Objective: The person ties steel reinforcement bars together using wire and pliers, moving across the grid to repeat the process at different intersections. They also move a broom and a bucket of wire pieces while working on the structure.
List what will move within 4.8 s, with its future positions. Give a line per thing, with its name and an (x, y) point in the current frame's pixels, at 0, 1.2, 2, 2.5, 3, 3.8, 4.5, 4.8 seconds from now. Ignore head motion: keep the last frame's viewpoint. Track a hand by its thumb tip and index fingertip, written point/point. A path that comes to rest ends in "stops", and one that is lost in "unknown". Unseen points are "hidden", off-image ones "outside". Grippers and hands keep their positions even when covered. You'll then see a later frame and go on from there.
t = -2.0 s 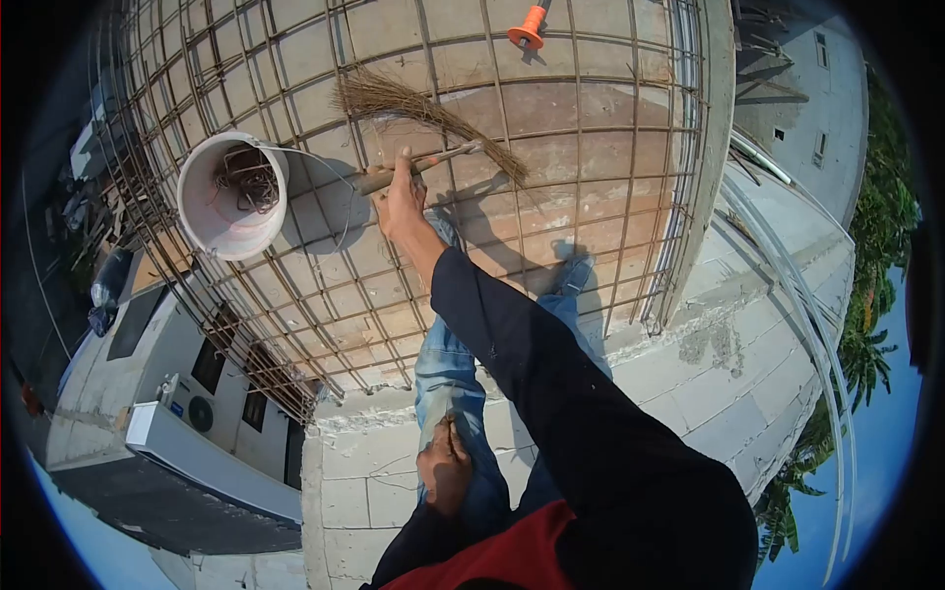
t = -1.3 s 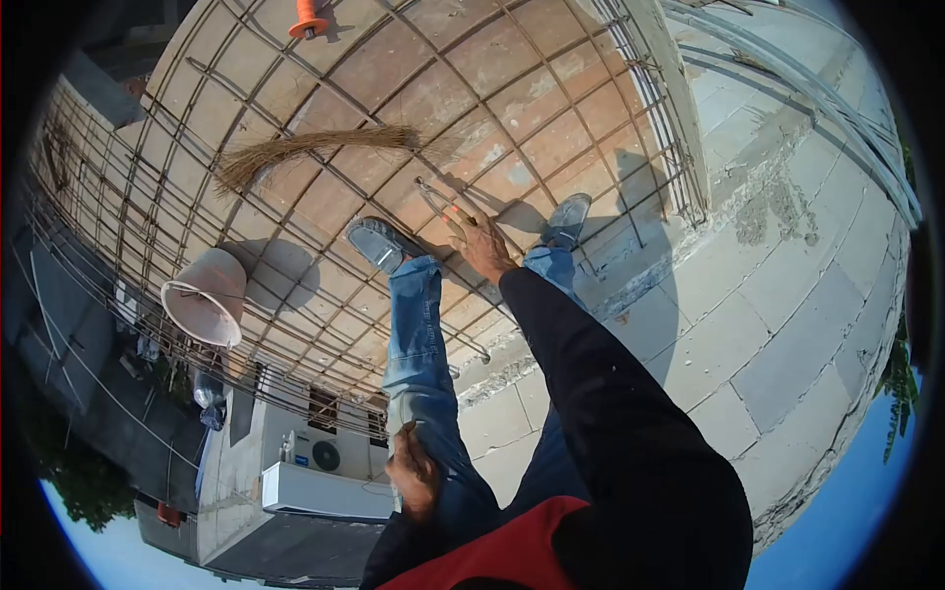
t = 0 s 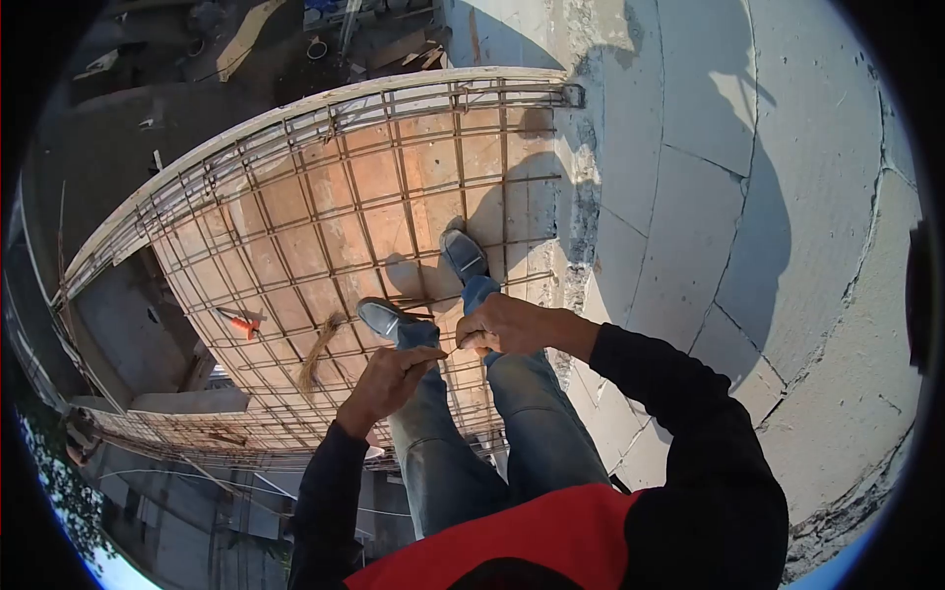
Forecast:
thin tie wire: (447, 353) (491, 130) (497, 105) (496, 104) (497, 105) (500, 114) (544, 120) (536, 137)
left hand: (432, 364)/(440, 353) (484, 133)/(488, 136) (489, 116)/(488, 112) (484, 117)/(487, 108) (491, 115)/(490, 110) (494, 111)/(498, 112) (571, 134)/(563, 125) (558, 160)/(555, 156)
right hand: (465, 345)/(466, 343) (515, 111)/(516, 103) (522, 101)/(517, 100) (517, 106)/(509, 96) (515, 107)/(517, 97) (503, 117)/(502, 112) stops

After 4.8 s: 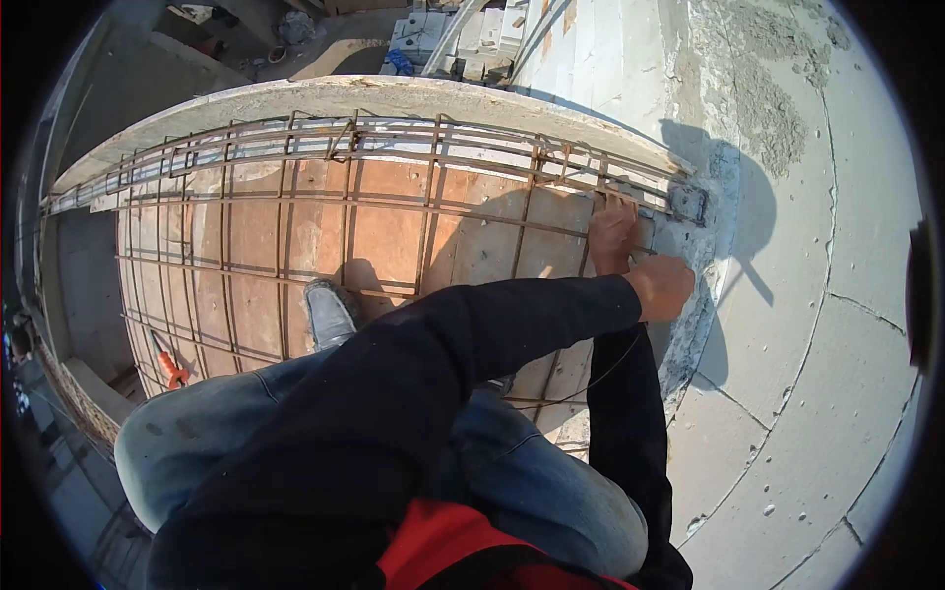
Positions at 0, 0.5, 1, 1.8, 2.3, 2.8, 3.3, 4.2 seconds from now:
metal pliers with orange-brown handles: hidden hidden (346, 433) (334, 437) (398, 399) (693, 191) (660, 287) (639, 222)
thin tie wire: (638, 254) hidden hidden (623, 286) (623, 286) (623, 286) (629, 291) (638, 299)
left hand: (674, 295)/(667, 287) (133, 250)/(132, 228) (244, 430)/(246, 442) (347, 424)/(337, 437) (220, 411)/(207, 409) (729, 115)/(692, 110) (603, 252)/(589, 251) (608, 240)/(617, 240)
right hand: (604, 204)/(606, 195) (610, 194)/(614, 197) (632, 239)/(639, 237) (643, 322)/(651, 314) (684, 316)/(691, 306) (691, 279)/(681, 196) (670, 327)/(673, 301) (648, 249)/(646, 227)

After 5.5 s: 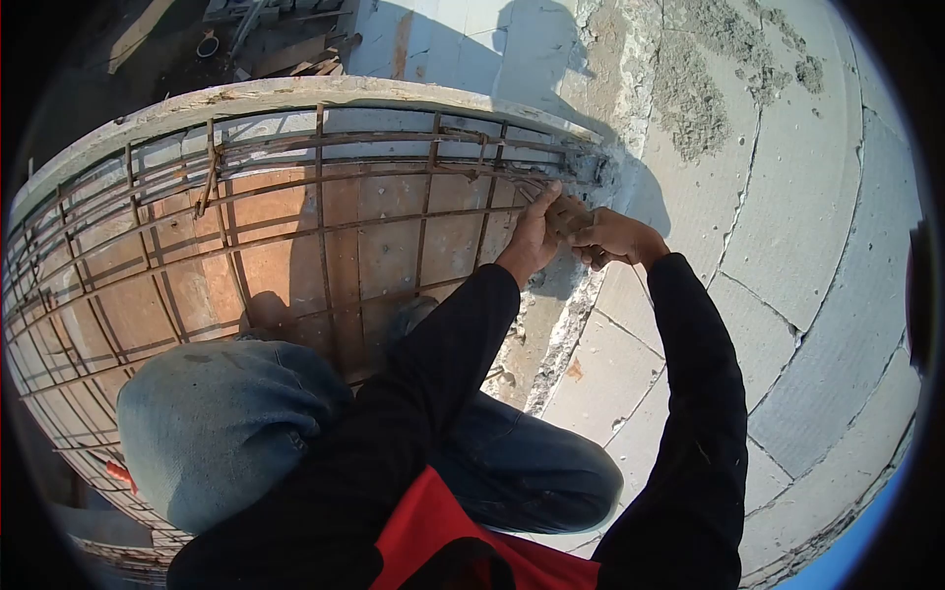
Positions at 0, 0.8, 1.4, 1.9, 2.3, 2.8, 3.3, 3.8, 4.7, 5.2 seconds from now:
metal pliers with orange-brown handles: (569, 220) (573, 230) (551, 254) (479, 239) (454, 229) (490, 300) (500, 284) stops
thin tie wire: (628, 265) (635, 266) (610, 334) (487, 334) (522, 352) (539, 304) (458, 234) (430, 232) (538, 259) (512, 259)
left hand: (561, 191)/(564, 194) (551, 185)/(561, 193) (556, 216)/(557, 223) (527, 255)/(524, 249) (526, 249)/(531, 245) (574, 278)/(575, 259) (445, 252)/(446, 242) (431, 244)/(435, 242) (503, 182)/(500, 162) (465, 187)/(471, 172)
right hand: (573, 236)/(580, 242) (567, 244)/(571, 248) (562, 275)/(556, 271) (505, 356)/(493, 363) (514, 373)/(506, 372) (530, 344)/(519, 344) (480, 233)/(461, 222) (441, 218)/(431, 216) (499, 272)/(492, 241) (481, 282)/(474, 258)

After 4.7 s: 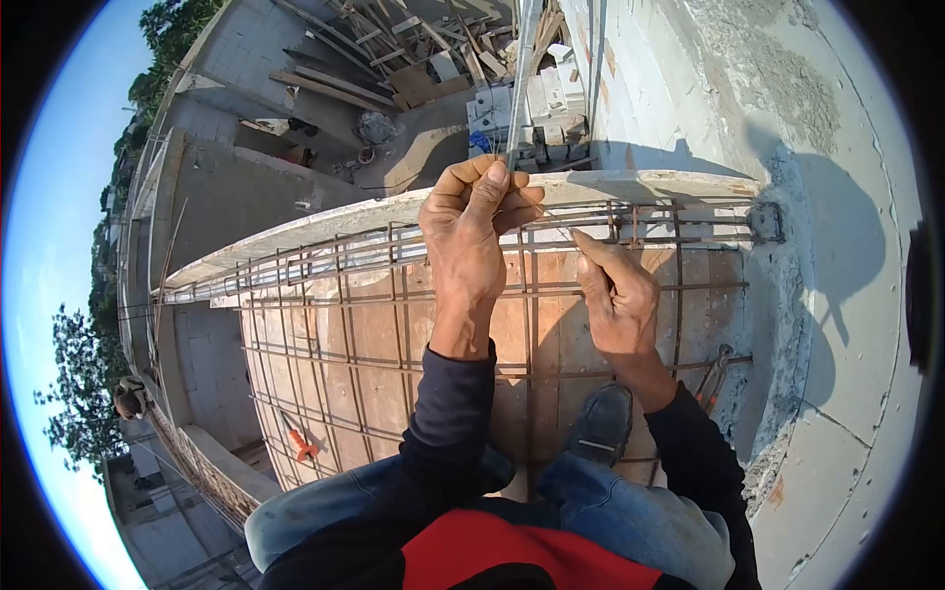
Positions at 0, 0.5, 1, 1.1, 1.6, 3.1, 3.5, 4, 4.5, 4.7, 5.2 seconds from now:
thin tie wire: (549, 217) (546, 229) (543, 226) (539, 243) (505, 255) (497, 290) (519, 236) (631, 296) (620, 254) (619, 249) (615, 248)
left hand: (499, 171)/(507, 166) (487, 181)/(506, 180) (415, 174)/(434, 166) (411, 171)/(427, 163) (384, 155)/(404, 145) (342, 192)/(356, 193) (495, 216)/(496, 230) (616, 272)/(617, 284) (592, 247)/(595, 239) (592, 241)/(596, 232) (594, 238)/(594, 230)
right hand: (582, 269)/(575, 246) (578, 287)/(573, 269) (609, 307)/(611, 292) (593, 333)/(594, 319) (602, 347)/(604, 342) (662, 425)/(644, 407) (684, 436)/(686, 400) (645, 318)/(645, 313) (642, 280)/(639, 272) (638, 270)/(639, 264) (627, 271)/(636, 269)

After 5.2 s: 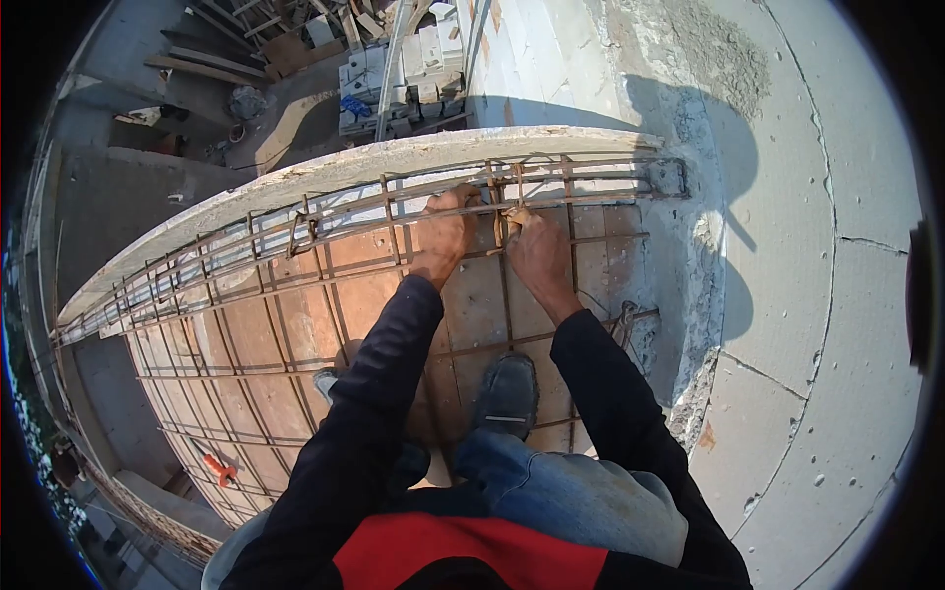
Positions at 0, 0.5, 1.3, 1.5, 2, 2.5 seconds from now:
right hand: (513, 234)/(523, 232) (511, 233)/(512, 230) (511, 224)/(514, 225) (504, 222)/(503, 222) (501, 225)/(501, 223) (490, 224)/(490, 218)

